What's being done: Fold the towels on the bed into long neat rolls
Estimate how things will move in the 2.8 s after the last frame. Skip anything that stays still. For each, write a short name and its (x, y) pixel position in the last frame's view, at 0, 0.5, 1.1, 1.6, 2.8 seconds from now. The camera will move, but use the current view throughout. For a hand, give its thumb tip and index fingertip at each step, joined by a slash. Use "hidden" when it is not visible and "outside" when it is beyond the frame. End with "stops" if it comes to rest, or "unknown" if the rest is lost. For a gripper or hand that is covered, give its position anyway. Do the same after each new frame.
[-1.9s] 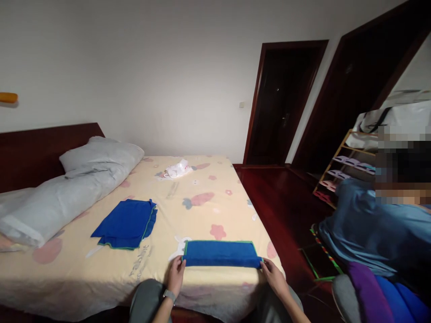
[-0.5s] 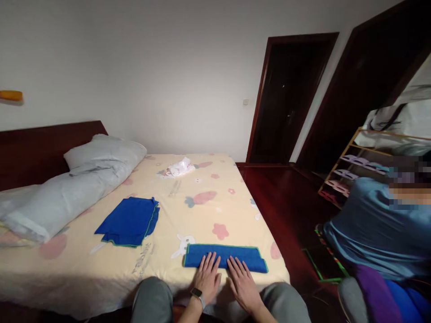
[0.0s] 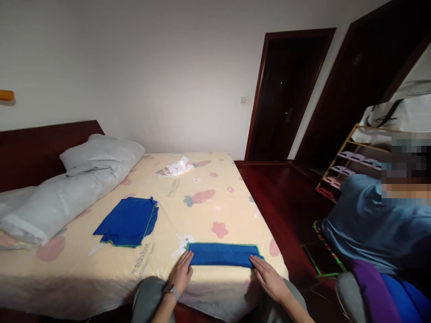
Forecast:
blue towel with green trim: (224, 255) (224, 253) (223, 245) stops
left hand: (189, 267)/(195, 252) (186, 257)/(188, 252) (187, 242)/(187, 237) (218, 251)/(220, 237) (187, 250)/(193, 241)
right hand: (256, 272)/(249, 259) (263, 263)/(260, 253) (258, 246)/(258, 250) (221, 252)/(217, 237) (256, 254)/(252, 240)

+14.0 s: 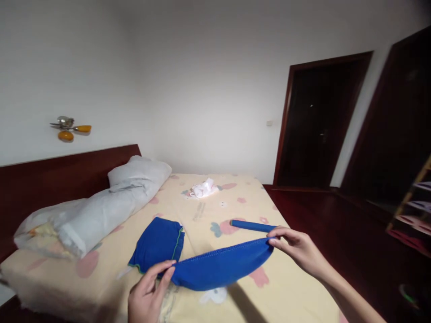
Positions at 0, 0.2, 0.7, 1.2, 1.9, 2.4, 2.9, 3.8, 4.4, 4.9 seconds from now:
royal blue towel: (224, 266) (258, 299) (260, 283) (259, 287) (259, 287) (260, 301) (259, 299) (258, 294) stops
left hand: (172, 273)/(170, 267) (188, 261)/(186, 255) (226, 236)/(226, 237) (228, 279)/(225, 273) outside outside outside outside/(224, 322) (222, 319)/(222, 313) (222, 315)/(221, 314)
right hand: (269, 242)/(267, 240) (319, 266)/(312, 260) (280, 240)/(280, 245) (291, 292)/(289, 288) outside outside outside outside outside outside

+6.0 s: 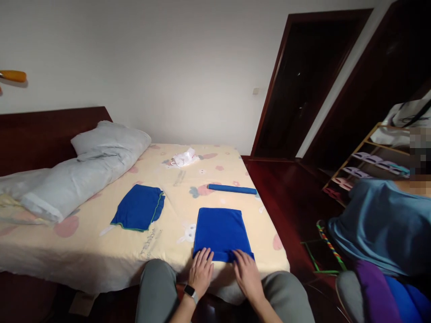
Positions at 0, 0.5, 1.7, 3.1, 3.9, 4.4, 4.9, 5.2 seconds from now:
left hand: (209, 263)/(213, 251) (208, 266)/(211, 250) (207, 262)/(210, 248) (193, 259)/(196, 254) (194, 252)/(193, 248) (197, 253)/(193, 253) (196, 253)/(195, 255) (195, 254)/(196, 255)
right hand: (236, 262)/(232, 251) (228, 270)/(225, 253) (245, 270)/(239, 254) (256, 264)/(252, 259) (257, 260)/(253, 257) stops

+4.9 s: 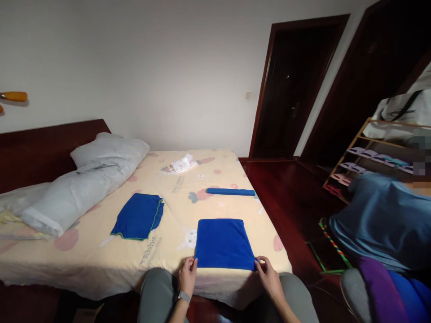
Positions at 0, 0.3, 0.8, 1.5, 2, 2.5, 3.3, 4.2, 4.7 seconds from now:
left hand: (196, 259)/(196, 261) (196, 260)/(196, 261) (218, 275)/(223, 259) (218, 273)/(222, 257) (197, 264)/(204, 255) (195, 262)/(202, 256) (195, 257)/(195, 252) (189, 258)/(190, 258) (200, 260)/(197, 266)
right hand: (255, 261)/(256, 259) (254, 261)/(254, 261) (238, 271)/(232, 258) (237, 275)/(232, 257) (255, 271)/(244, 257) (257, 265)/(252, 257) (257, 258)/(254, 255) stops

